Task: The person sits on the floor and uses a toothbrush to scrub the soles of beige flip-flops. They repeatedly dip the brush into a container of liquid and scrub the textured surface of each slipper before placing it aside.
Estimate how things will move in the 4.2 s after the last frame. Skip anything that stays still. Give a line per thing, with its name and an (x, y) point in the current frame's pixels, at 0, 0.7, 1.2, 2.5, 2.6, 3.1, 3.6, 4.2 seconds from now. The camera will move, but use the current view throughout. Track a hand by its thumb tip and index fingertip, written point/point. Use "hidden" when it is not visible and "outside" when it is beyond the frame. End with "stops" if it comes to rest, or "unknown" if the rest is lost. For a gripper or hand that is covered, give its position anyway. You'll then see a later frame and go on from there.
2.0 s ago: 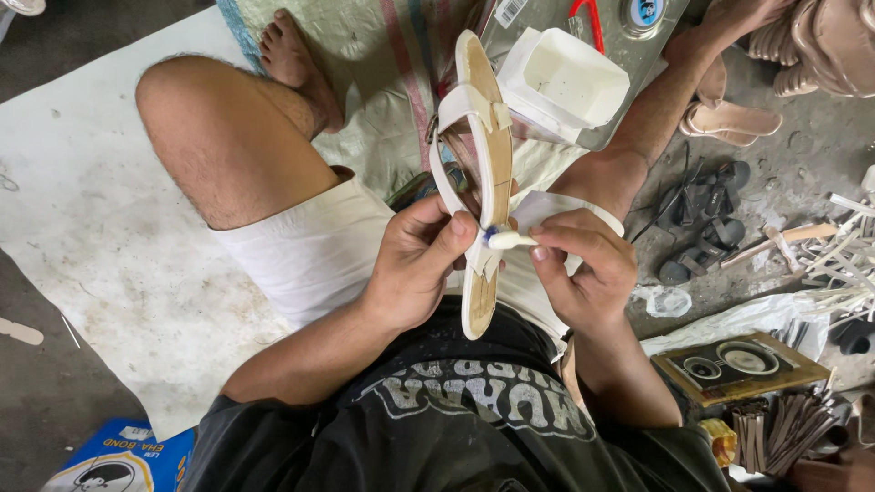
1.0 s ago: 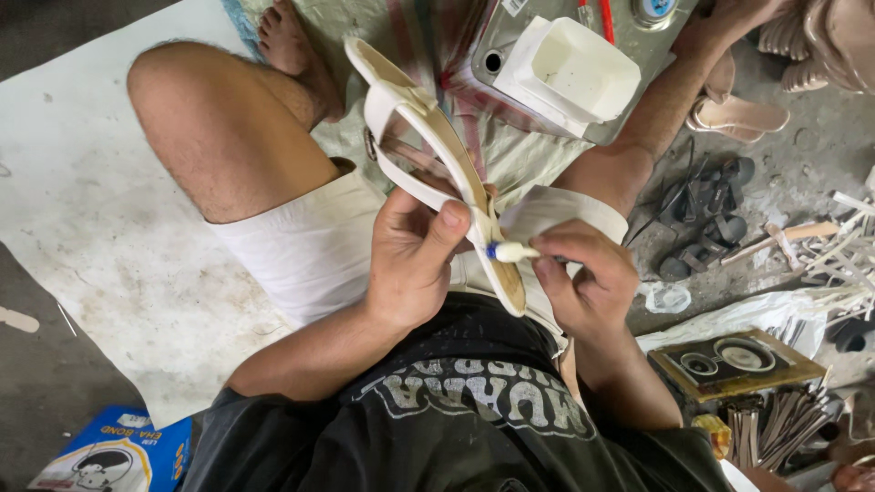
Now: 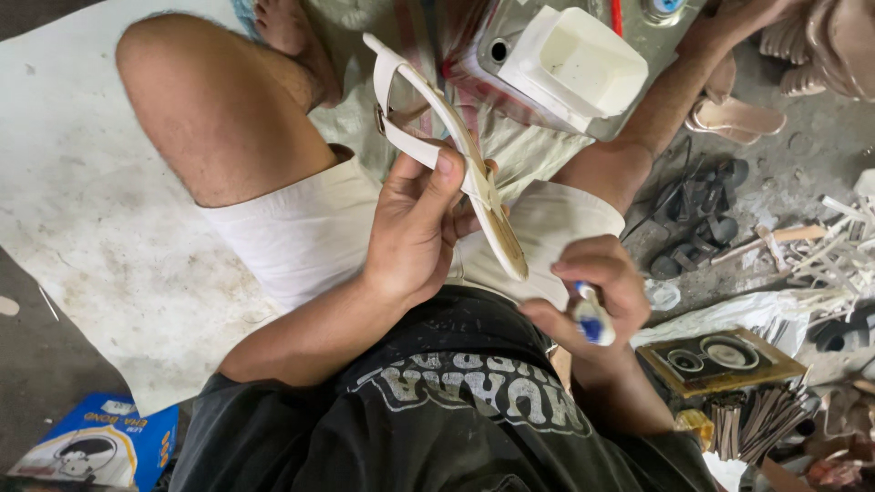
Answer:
white and blue toothbrush: (588, 312) (633, 125) (611, 86) (528, 249) (527, 249) (582, 162) (567, 193) (553, 223)
beige flip-flop with white straps: (448, 150) (523, 161) (460, 171) (490, 196) (494, 202) (497, 229) (478, 247) (464, 263)
left hand: (444, 164)/(463, 148) (503, 200)/(484, 163) (474, 193)/(436, 153) (488, 214)/(473, 184) (491, 222)/(475, 178) (473, 244)/(499, 174) (468, 244)/(500, 179) (462, 248)/(502, 187)
right hand: (533, 292)/(562, 267) (627, 160)/(644, 136) (637, 95)/(634, 85) (535, 256)/(540, 242) (537, 252)/(543, 239) (589, 181)/(600, 163) (576, 194)/(584, 185) (594, 222)/(595, 218)

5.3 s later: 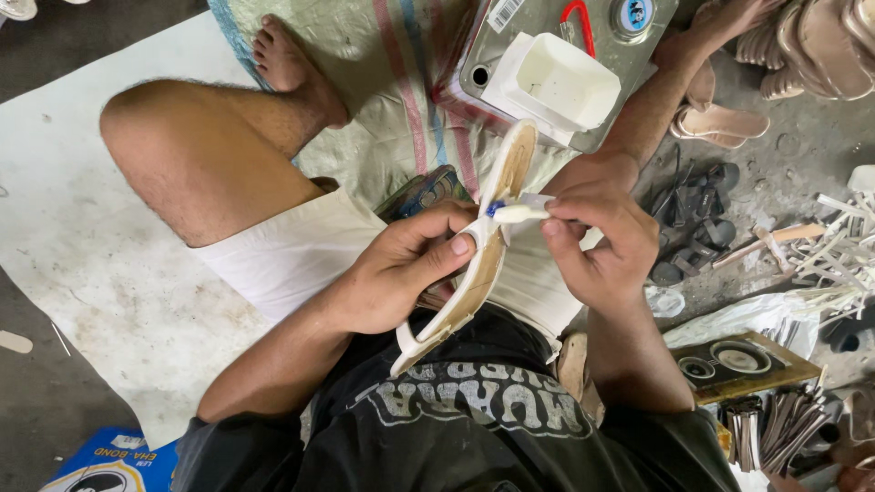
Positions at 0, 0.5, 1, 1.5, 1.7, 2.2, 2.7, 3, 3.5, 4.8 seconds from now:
white and blue toothbrush: (533, 212) (529, 227) (499, 257) (494, 282) (499, 280) (503, 262) (573, 185) (566, 169) (635, 185) (501, 125)
beige flip-flop with white straps: (476, 257) (472, 244) (451, 200) (445, 190) (445, 194) (464, 220) (477, 194) (520, 212) (534, 229) hidden
left hand: (467, 241)/(485, 250) (457, 233)/(477, 240) (434, 215)/(456, 213) (425, 200)/(450, 198) (424, 200)/(447, 196) (444, 212)/(460, 219) (457, 216)/(473, 151) (487, 271)/(496, 217) (493, 282)/(514, 219) unknown
right hand: (548, 217)/(560, 207) (544, 231)/(552, 222) (505, 257)/(515, 246) (496, 278)/(508, 266) (503, 274)/(516, 260) (513, 255)/(522, 244) (536, 234)/(533, 207) (529, 210)/(518, 170) (576, 236)/(588, 206) (468, 142)/(484, 135)

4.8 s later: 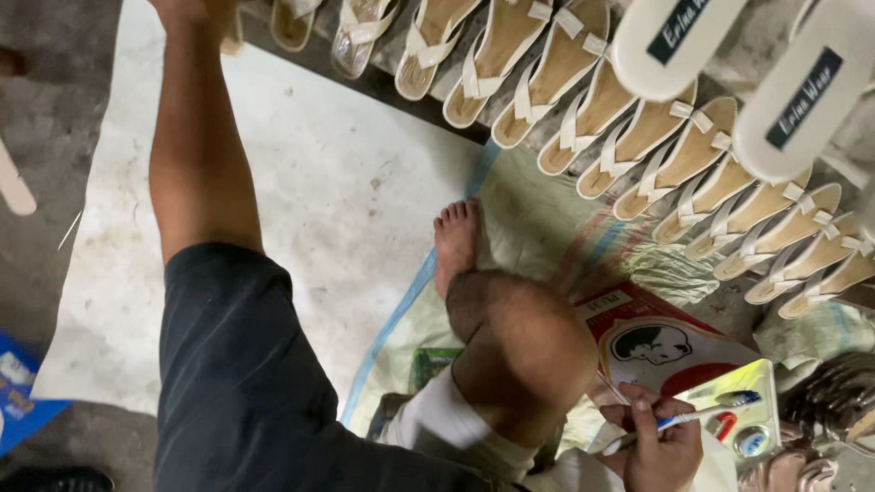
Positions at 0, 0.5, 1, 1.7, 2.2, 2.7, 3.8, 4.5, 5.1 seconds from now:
white and blue toothbrush: (680, 420) (690, 391) (709, 383) outside outside outside (806, 452) outside outside
right hand: (642, 402)/(657, 408) (648, 379)/(657, 387) (656, 382)/(659, 376) outside outside outside (809, 472)/(810, 455) outside outside

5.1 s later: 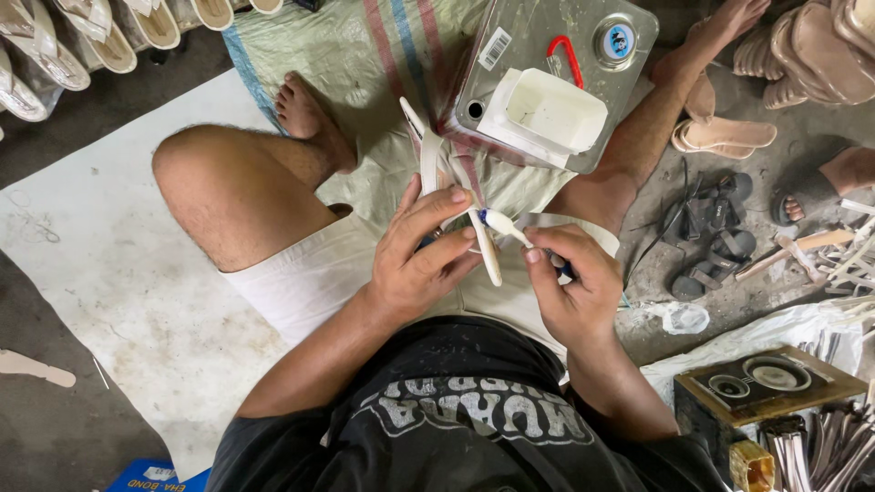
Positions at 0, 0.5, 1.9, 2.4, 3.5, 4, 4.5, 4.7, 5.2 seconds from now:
white and blue toothbrush: (522, 238) (518, 246) (520, 268) (524, 284) (577, 256) (572, 121) (599, 144) (593, 182) (533, 202)
beige flip-flop with white straps: (451, 189) (460, 195) (478, 267) (469, 274) (447, 171) (431, 185) (432, 187) (455, 195) (488, 231)
left hand: (487, 252)/(470, 233) (490, 258)/(464, 234) (468, 327)/(474, 196) (455, 301)/(459, 181) (391, 196)/(423, 137) (426, 215)/(444, 193) (417, 208)/(440, 184) (436, 225)/(461, 195) (468, 273)/(492, 236)
right hand: (531, 245)/(536, 233) (525, 257)/(532, 247) (533, 259)/(539, 251) (535, 269)/(538, 266) (512, 281)/(502, 248) (589, 135)/(586, 125) (623, 158)/(623, 152) (603, 194)/(598, 179) (545, 210)/(547, 198)

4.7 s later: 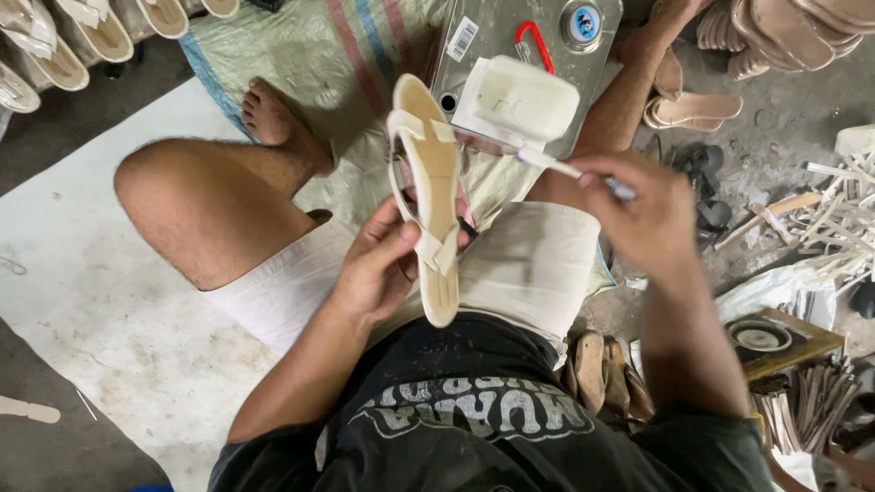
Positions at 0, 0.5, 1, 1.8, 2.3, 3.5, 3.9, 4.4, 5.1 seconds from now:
white and blue toothbrush: (567, 169) (508, 196) (501, 236) (498, 263) (505, 259) (550, 311) (597, 215) (527, 85) (525, 211)
beige flip-flop with white straps: (428, 195) (465, 230) (458, 206) (424, 187) (422, 190) (413, 188) (475, 183) (430, 210) (433, 205)
left hand: (411, 228)/(435, 195) (448, 275)/(470, 234) (442, 258)/(458, 215) (430, 241)/(430, 195) (436, 248)/(427, 196) (411, 209)/(408, 174) (468, 240)/(456, 205) (449, 251)/(404, 199) (448, 227)/(409, 226)
right hand: (579, 181)/(573, 167) (521, 203)/(522, 191) (514, 236)/(515, 228) (510, 256)/(513, 251) (523, 258)/(522, 248) (502, 300)/(526, 271) (540, 215)/(559, 211) (548, 95)/(538, 80) (542, 222)/(533, 204)

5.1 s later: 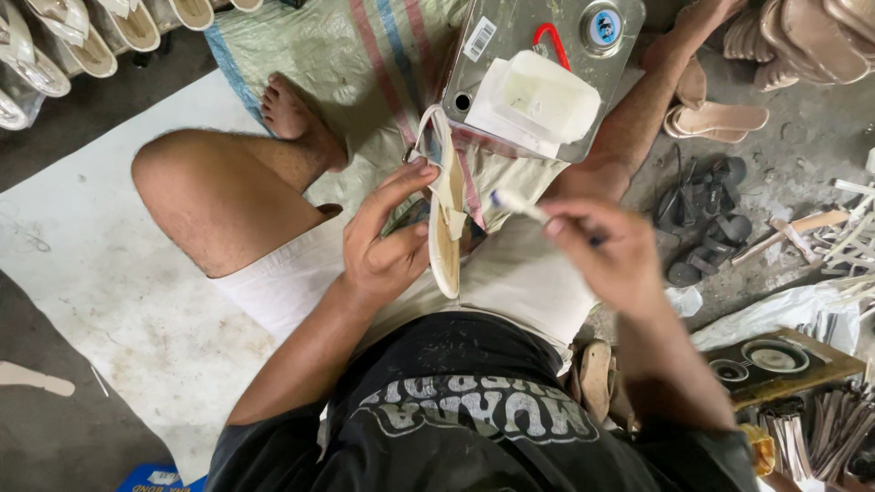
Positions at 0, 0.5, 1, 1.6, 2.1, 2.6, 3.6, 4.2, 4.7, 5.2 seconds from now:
white and blue toothbrush: (536, 213) (488, 258) (501, 249) (522, 197) (518, 216) (511, 265) (503, 218) (499, 240) (478, 269) (483, 283)
beige flip-flop with white straps: (443, 202) (444, 198) (462, 221) (463, 252) (440, 273) (436, 276) (453, 262) (448, 247) (417, 199) (411, 205)
left hand: (457, 225)/(418, 223) (456, 226)/(428, 225) (469, 251)/(436, 194) (445, 264)/(464, 202) (431, 262)/(462, 203) (420, 248)/(460, 199) (439, 245)/(459, 249) (434, 238)/(453, 241) (405, 218)/(424, 217) (397, 211)/(418, 207)
right hand: (553, 225)/(545, 206) (499, 266)/(498, 253) (510, 257)/(511, 242) (532, 213)/(536, 194) (535, 214)/(535, 207) (541, 251)/(535, 246) (518, 225)/(523, 215) (510, 237)/(517, 226) (484, 269)/(491, 255) (489, 275)/(497, 259)

